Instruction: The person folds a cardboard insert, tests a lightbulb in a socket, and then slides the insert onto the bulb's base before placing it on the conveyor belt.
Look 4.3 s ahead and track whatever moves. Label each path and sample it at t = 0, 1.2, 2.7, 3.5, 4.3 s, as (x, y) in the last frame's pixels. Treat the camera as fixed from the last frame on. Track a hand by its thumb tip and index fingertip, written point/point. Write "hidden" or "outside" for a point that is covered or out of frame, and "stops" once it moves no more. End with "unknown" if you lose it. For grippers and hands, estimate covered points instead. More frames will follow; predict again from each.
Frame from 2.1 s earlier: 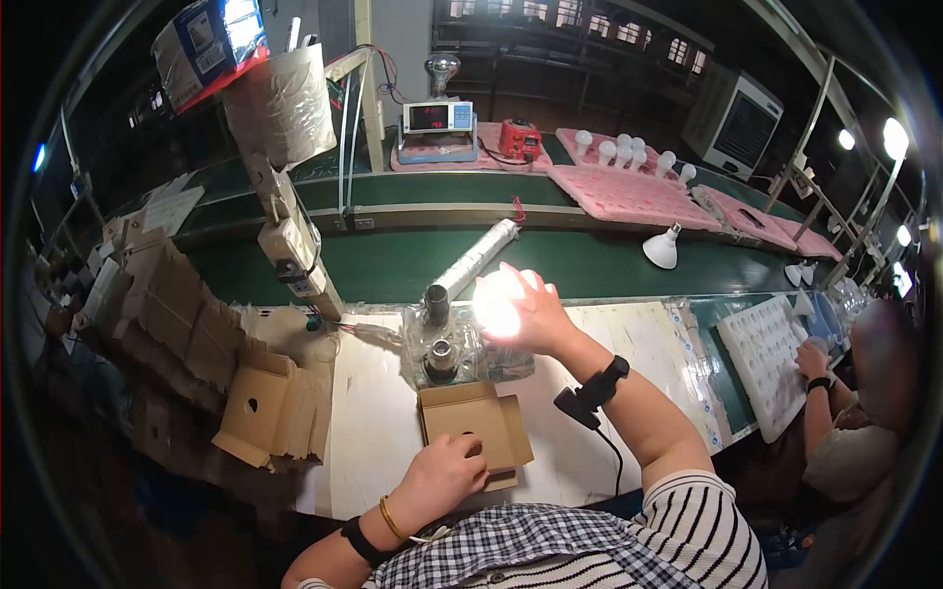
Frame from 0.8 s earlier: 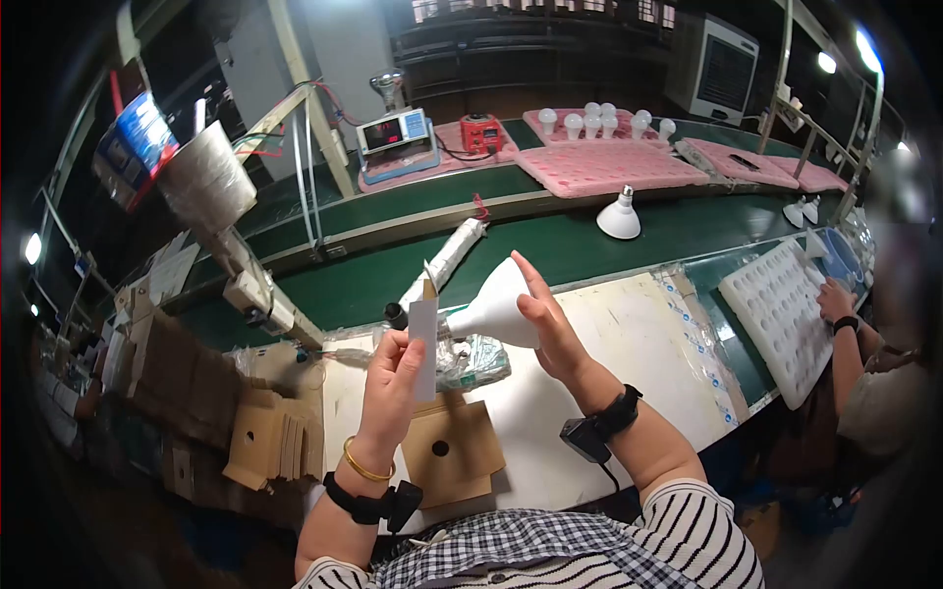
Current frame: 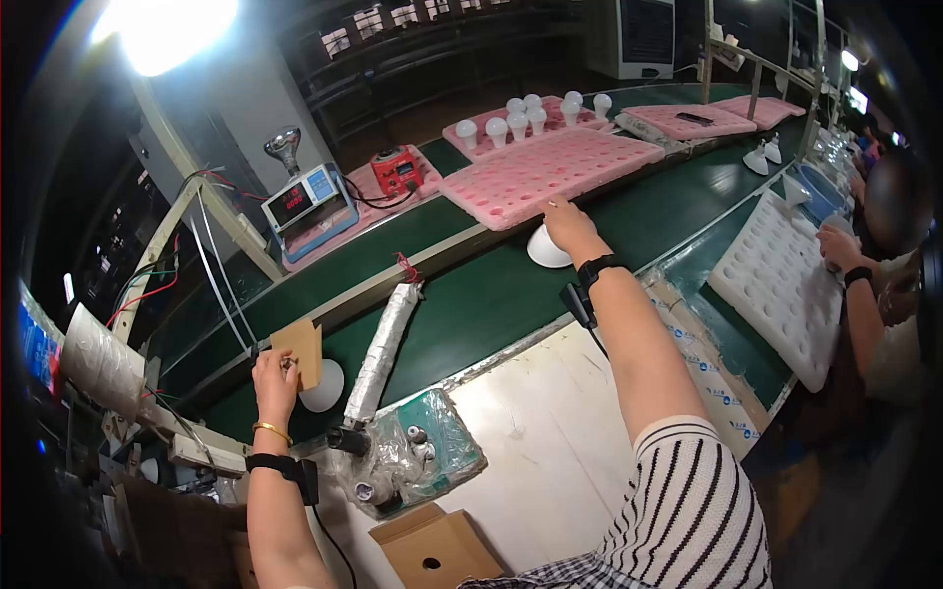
white reflector lightbulb: (323, 384) (234, 467) stops
white reflector lightbulb: (548, 246) (336, 510) (326, 585) (293, 415) hidden
brown cardboard insert: (298, 355) (193, 408) stops
brown cardboard insert: (435, 557) (435, 557) (313, 575) (267, 388) (156, 574)
left hand: (289, 368)/(287, 357) (395, 545)/(367, 521) (319, 565)/(321, 561) (280, 385)/(279, 379) (332, 554)/(326, 545)
right hand: (547, 217)/(544, 205) (384, 501)/(345, 433) (416, 467)/(416, 373) (499, 388)/(500, 359) (513, 395)/(510, 371)

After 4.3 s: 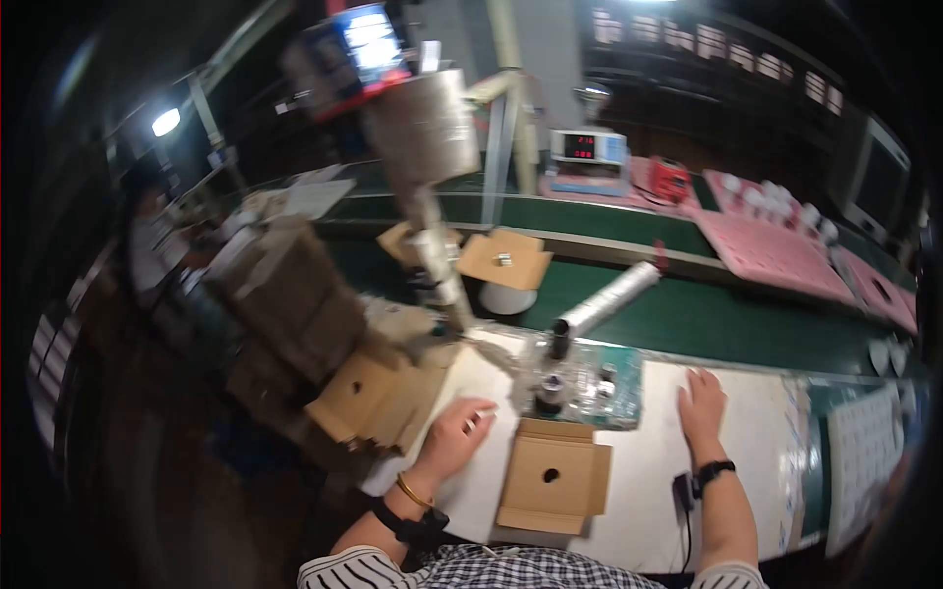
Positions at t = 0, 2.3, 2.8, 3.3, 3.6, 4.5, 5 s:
left hand: (487, 416)/(489, 405) (432, 483)/(423, 493) stops

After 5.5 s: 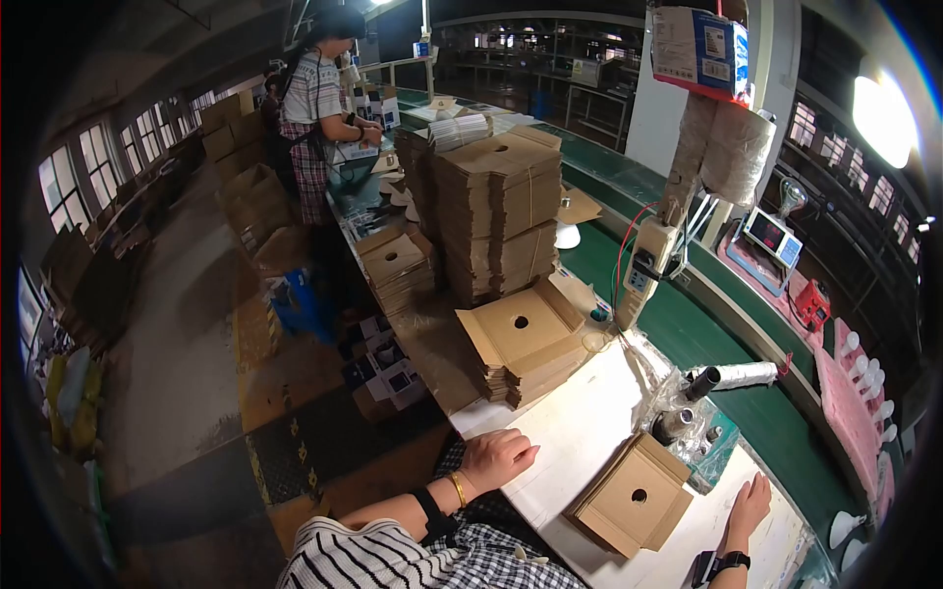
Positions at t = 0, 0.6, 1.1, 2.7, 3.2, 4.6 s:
white reflector lightbulb: (844, 526) (844, 526) (844, 526) (866, 485) (874, 451) (763, 416)

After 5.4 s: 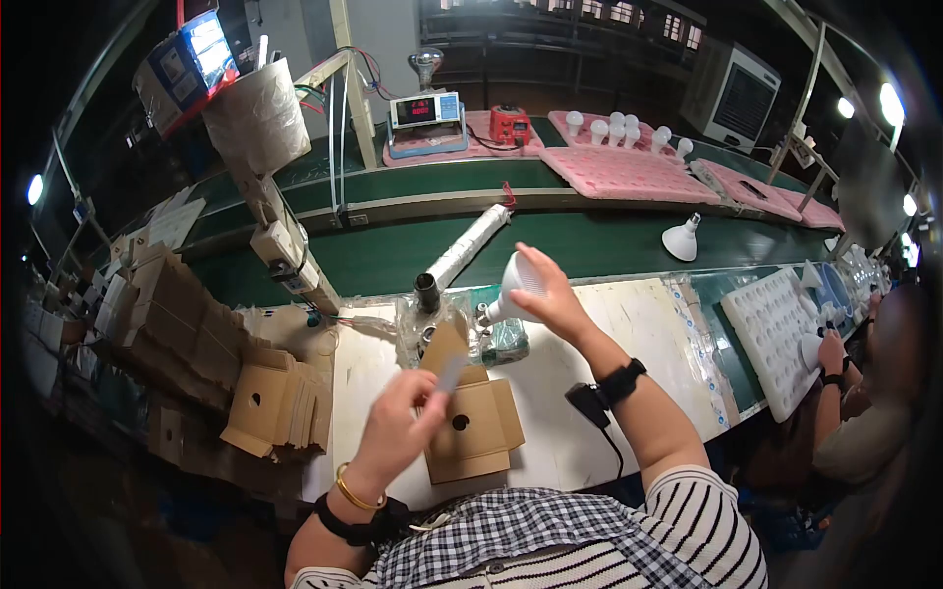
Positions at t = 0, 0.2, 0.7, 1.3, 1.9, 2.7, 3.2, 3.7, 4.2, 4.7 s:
white reflector lightbulb: (519, 286) (552, 299) (478, 240) (376, 269) (341, 270) stops
white reflector lightbulb: (681, 240) (681, 240) (681, 240) (617, 220) (490, 335) (480, 290) (478, 291) (481, 290) (551, 293) (528, 266)
brown cardboard insert: (446, 353) (459, 314) (474, 207) (388, 216) (321, 235) stops
brown cardboard insert: (467, 424) (467, 424) (467, 424) (467, 424) (467, 424) (464, 419) (464, 417) (465, 412) (466, 310) (484, 267)
left hand: (441, 398)/(436, 396) (442, 334)/(444, 340) (470, 213)/(473, 208) (416, 219)/(418, 213) (509, 369)/(498, 329) (480, 470)/(463, 445) (472, 454)/(463, 447) (473, 447)/(468, 440) (450, 312)/(459, 320) (484, 256)/(486, 248)
right hand: (512, 298)/(518, 245) (590, 292)/(575, 248) (594, 240)/(601, 212) (640, 217)/(641, 212) (494, 379)/(469, 299) (471, 320)/(464, 267) (466, 319)/(461, 272) (468, 319)/(463, 270) (593, 285)/(575, 247) (575, 264)/(564, 245)

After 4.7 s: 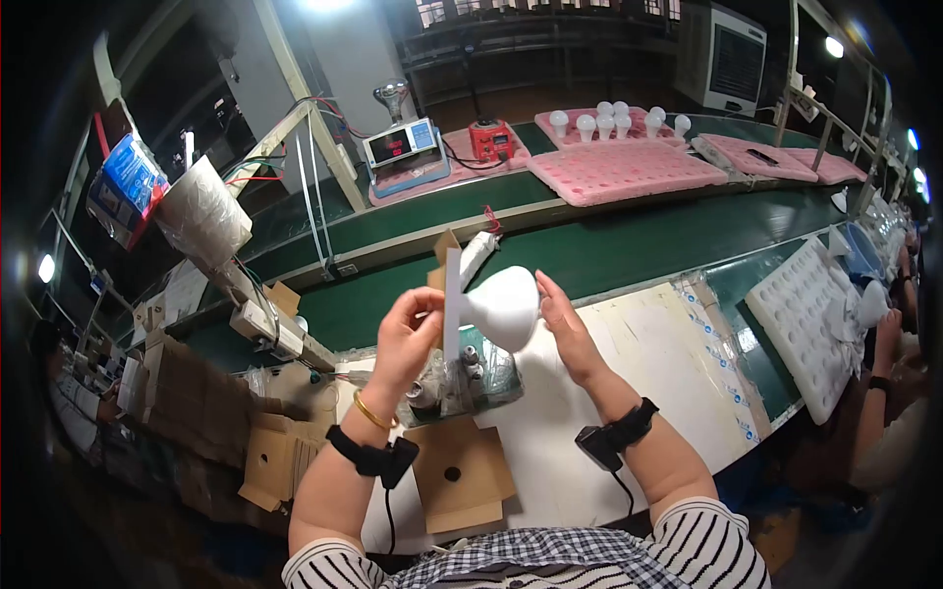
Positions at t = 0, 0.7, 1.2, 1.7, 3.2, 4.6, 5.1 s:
white reflector lightbulb: (502, 306) (357, 307) (162, 460) stops
brown cardboard insert: (451, 317) (344, 277) (162, 414) stops
left hand: (442, 309)/(444, 300) (340, 279)/(342, 270) (360, 500)/(360, 502) (370, 515)/(367, 523) stops
right hand: (544, 303)/(538, 277) (556, 342)/(563, 317) (565, 339)/(566, 318) (570, 332)/(569, 313) stops

